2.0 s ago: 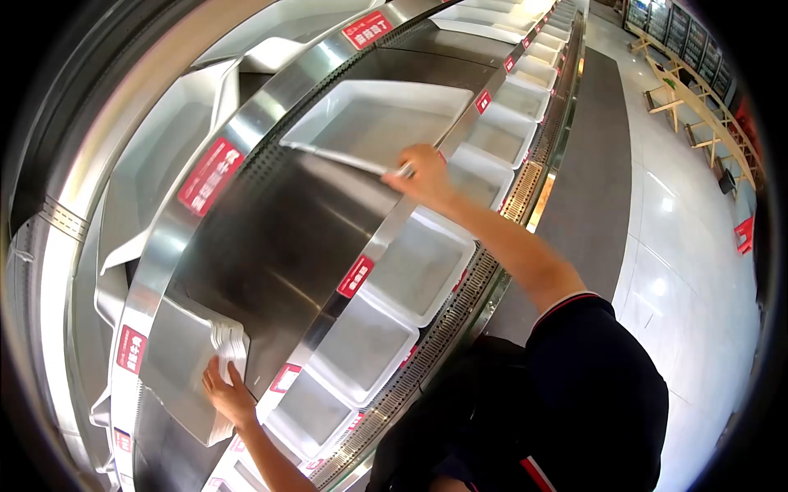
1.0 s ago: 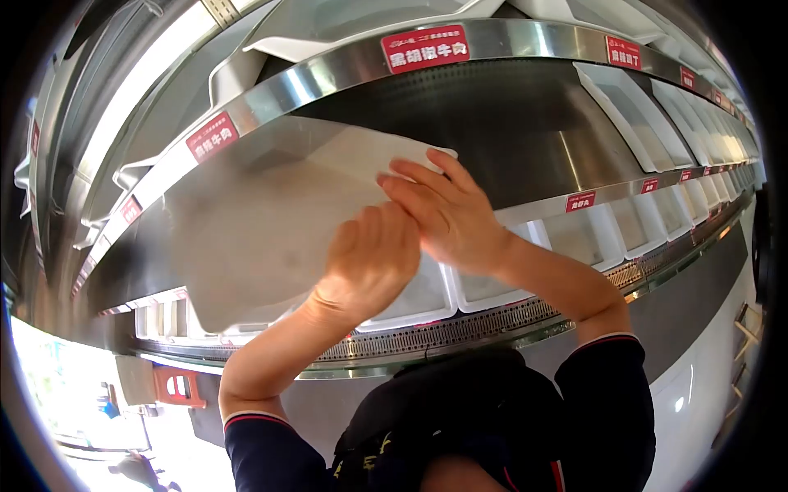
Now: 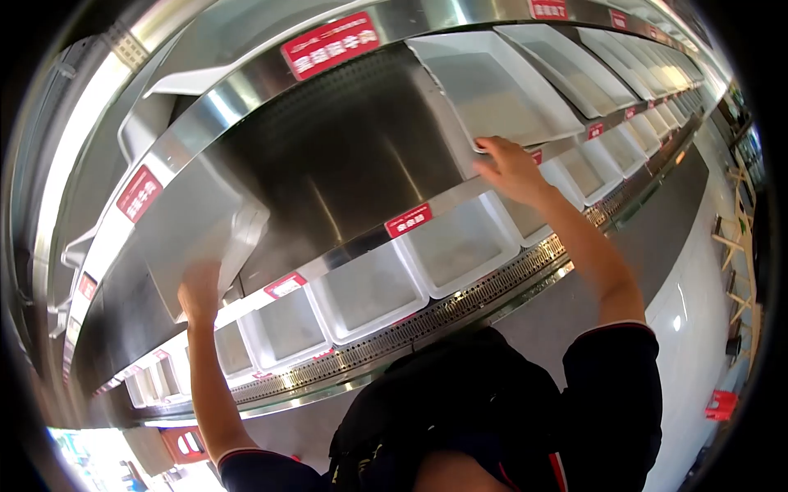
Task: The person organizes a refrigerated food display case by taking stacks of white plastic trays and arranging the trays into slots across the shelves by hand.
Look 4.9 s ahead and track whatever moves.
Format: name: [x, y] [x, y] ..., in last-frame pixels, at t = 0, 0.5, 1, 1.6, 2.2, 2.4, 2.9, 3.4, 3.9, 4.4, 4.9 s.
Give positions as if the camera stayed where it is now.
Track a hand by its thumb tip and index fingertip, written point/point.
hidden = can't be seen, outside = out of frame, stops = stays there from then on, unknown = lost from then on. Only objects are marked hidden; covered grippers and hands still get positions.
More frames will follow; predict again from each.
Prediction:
white plastic tray: [197, 234] [168, 249] [353, 147] [392, 126] [328, 148] stops
white plastic tray: hidden hidden [200, 240] [200, 240] [173, 237] [201, 242] [330, 164] [271, 196] [421, 123] [495, 99] [500, 99]
white plastic tray: hidden hidden hidden hidden hidden hidden [191, 244] [173, 262] [284, 186] [395, 139] [414, 126]
left hand: [215, 267]/[210, 264] [186, 274]/[186, 277] [374, 214]/[375, 211] [332, 231]/[325, 214] [183, 243]/[175, 252] [236, 264]/[233, 263] [235, 276]/[213, 258] [193, 319]/[170, 306] [331, 253]/[319, 238] [439, 213]/[432, 197] [456, 209]/[447, 186]
right hand: [486, 155]/[485, 147] [511, 142]/[515, 124] [512, 141]/[519, 127] [411, 196]/[411, 186] [312, 203]/[315, 163] [230, 193]/[242, 177] [412, 130]/[412, 128] [302, 227]/[333, 198] [440, 196]/[449, 184] [522, 163]/[527, 155] [599, 106]/[604, 100]

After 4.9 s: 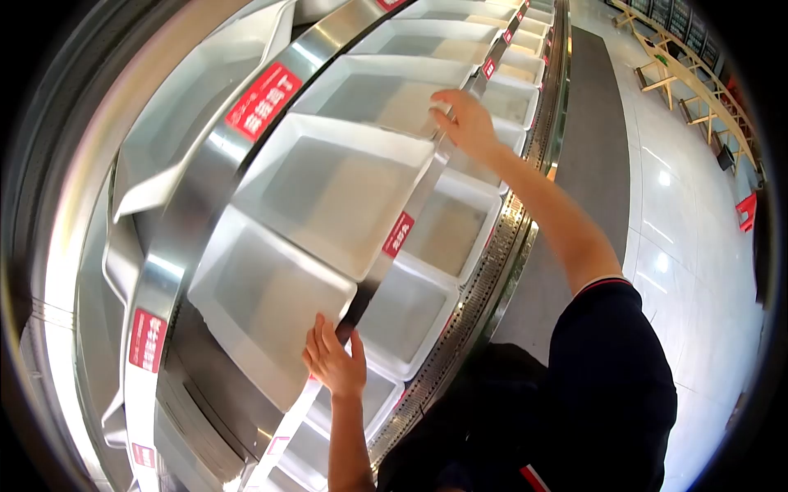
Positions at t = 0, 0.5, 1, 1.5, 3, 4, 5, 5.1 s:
white plastic tray: [332, 191] [332, 191] [327, 198] [320, 207] [274, 261] [274, 261] [274, 261] hidden
white plastic tray: [265, 301] [262, 309] [259, 314] [261, 323] [248, 322] stops
white plastic tray: [191, 449] [191, 449] [191, 449] [191, 449] [200, 459] [221, 409] stops
left hand: [353, 333]/[330, 323] [346, 340]/[328, 330] [342, 345]/[324, 334] [334, 357]/[313, 348] outside [238, 475]/[230, 465] outside outside
right hand: [433, 114]/[436, 101] [465, 89]/[459, 61] [393, 165]/[384, 130] [398, 165]/[373, 131] outside/[206, 471] [244, 436]/[228, 424] outside outside

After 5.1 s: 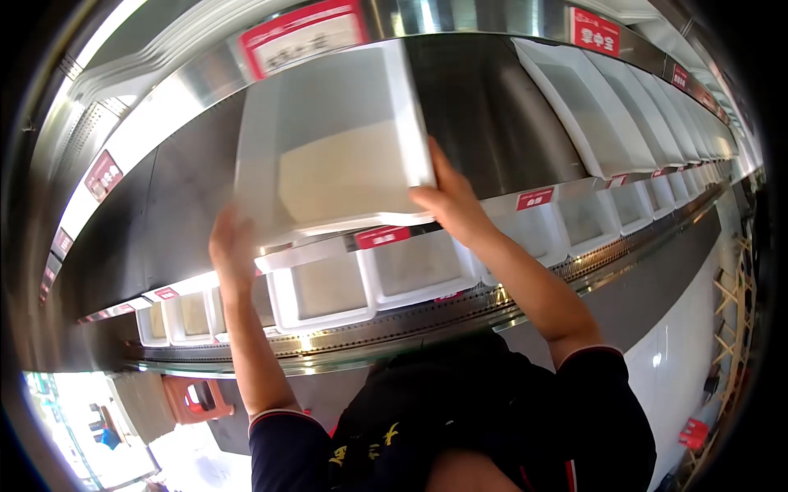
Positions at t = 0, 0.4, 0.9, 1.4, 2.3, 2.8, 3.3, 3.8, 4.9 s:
white plastic tray: [332, 141] [220, 192] [291, 158] [490, 122] [498, 109] stops
white plastic tray: hidden hidden hidden [248, 171] [223, 190] [139, 237] [113, 248] [133, 251] [258, 176]
white plastic tray: hidden hidden hidden hidden hidden hidden [181, 268] [181, 268] [253, 173]
left hand: [246, 223]/[240, 201] [160, 257]/[157, 240] [189, 239]/[181, 200] [460, 198]/[452, 163] [181, 261]/[173, 245] [122, 290]/[117, 274] [81, 278]/[83, 265] [92, 291]/[89, 265] [179, 286]/[180, 259]
right hand: [415, 191]/[424, 138] [282, 224]/[283, 184] [417, 155]/[409, 102] [529, 189]/[530, 175] [274, 229]/[301, 187] [155, 273]/[165, 234] [126, 261]/[130, 235] [179, 260]/[182, 207] [228, 227]/[232, 179]

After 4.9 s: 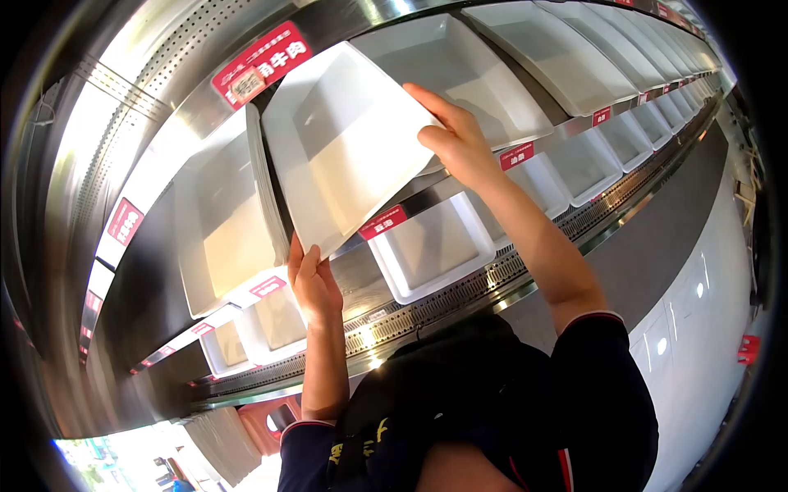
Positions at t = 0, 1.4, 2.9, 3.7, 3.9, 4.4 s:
white plastic tray: [345, 141] [343, 141] [321, 146] stops
white plastic tray: [222, 215] [222, 215] [184, 258] [126, 322] [127, 324] [207, 249]
left hand: [313, 249]/[303, 221] [297, 240]/[287, 217] [175, 299]/[157, 296] [116, 352]/[113, 342] [117, 356]/[113, 347] [201, 311]/[192, 295]
right hand: [423, 133]/[407, 95] [493, 154]/[495, 151] [224, 273]/[231, 234] [129, 335]/[128, 309] [136, 328]/[129, 302] [222, 303]/[212, 292]

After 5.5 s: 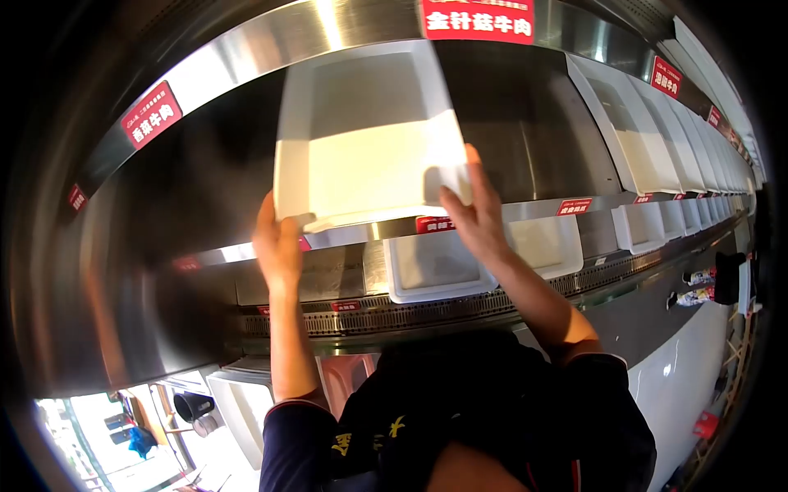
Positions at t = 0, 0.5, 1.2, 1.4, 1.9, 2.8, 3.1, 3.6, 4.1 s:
white plastic tray: [363, 135] [294, 146] [480, 132] [432, 133] [415, 134] [535, 132] [553, 119] [556, 135] [548, 116]
white plastic tray: hidden hidden hidden hidden hidden [383, 146] [437, 131] [438, 135] [417, 123]
left hand: [292, 217]/[285, 188] [193, 198]/[188, 182] [426, 208]/[430, 190] [364, 214]/[362, 196] [409, 260]/[413, 250] [447, 230]/[447, 206] [458, 222]/[452, 203] [465, 223]/[465, 201] [216, 224]/[186, 223]
right hand: [444, 188]/[464, 147] [372, 154]/[380, 113] [566, 194]/[563, 152] [520, 193]/[520, 147] [446, 214]/[447, 208] [554, 208]/[565, 197] [572, 195]/[583, 188] [583, 194]/[591, 194] [429, 256]/[433, 245]

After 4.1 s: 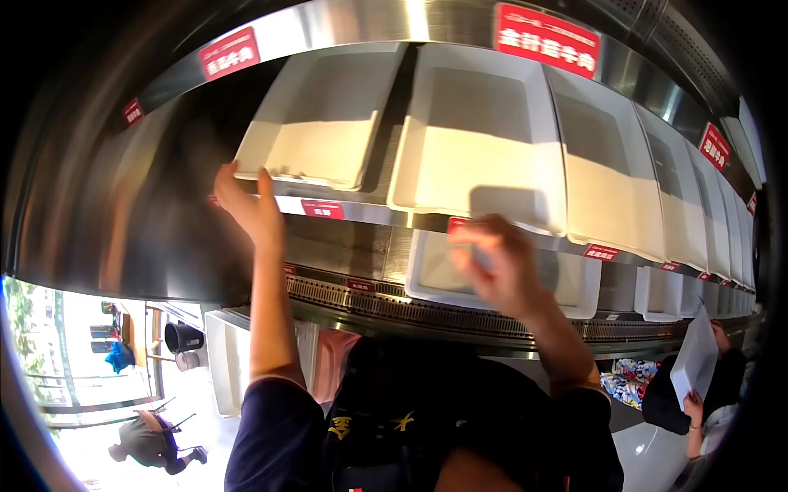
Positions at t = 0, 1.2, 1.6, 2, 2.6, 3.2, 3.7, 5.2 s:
white plastic tray: [320, 117] [292, 114] [223, 125] [208, 137] [222, 143] [211, 151] stops
white plastic tray: hidden [287, 172] [287, 111] [285, 130] [316, 131] [234, 125] [619, 108] outside
left hand: [263, 171]/[234, 162] [258, 177]/[261, 148] [260, 172]/[267, 157] [245, 225]/[243, 210] [255, 201]/[244, 192] [280, 194]/[269, 188] [267, 198]/[260, 188] [208, 159]/[211, 131]
right hand: [453, 254]/[459, 244] [266, 169]/[262, 158] [211, 162]/[213, 157] [196, 211]/[189, 201] [333, 192]/[339, 190] [238, 140]/[269, 125] unknown

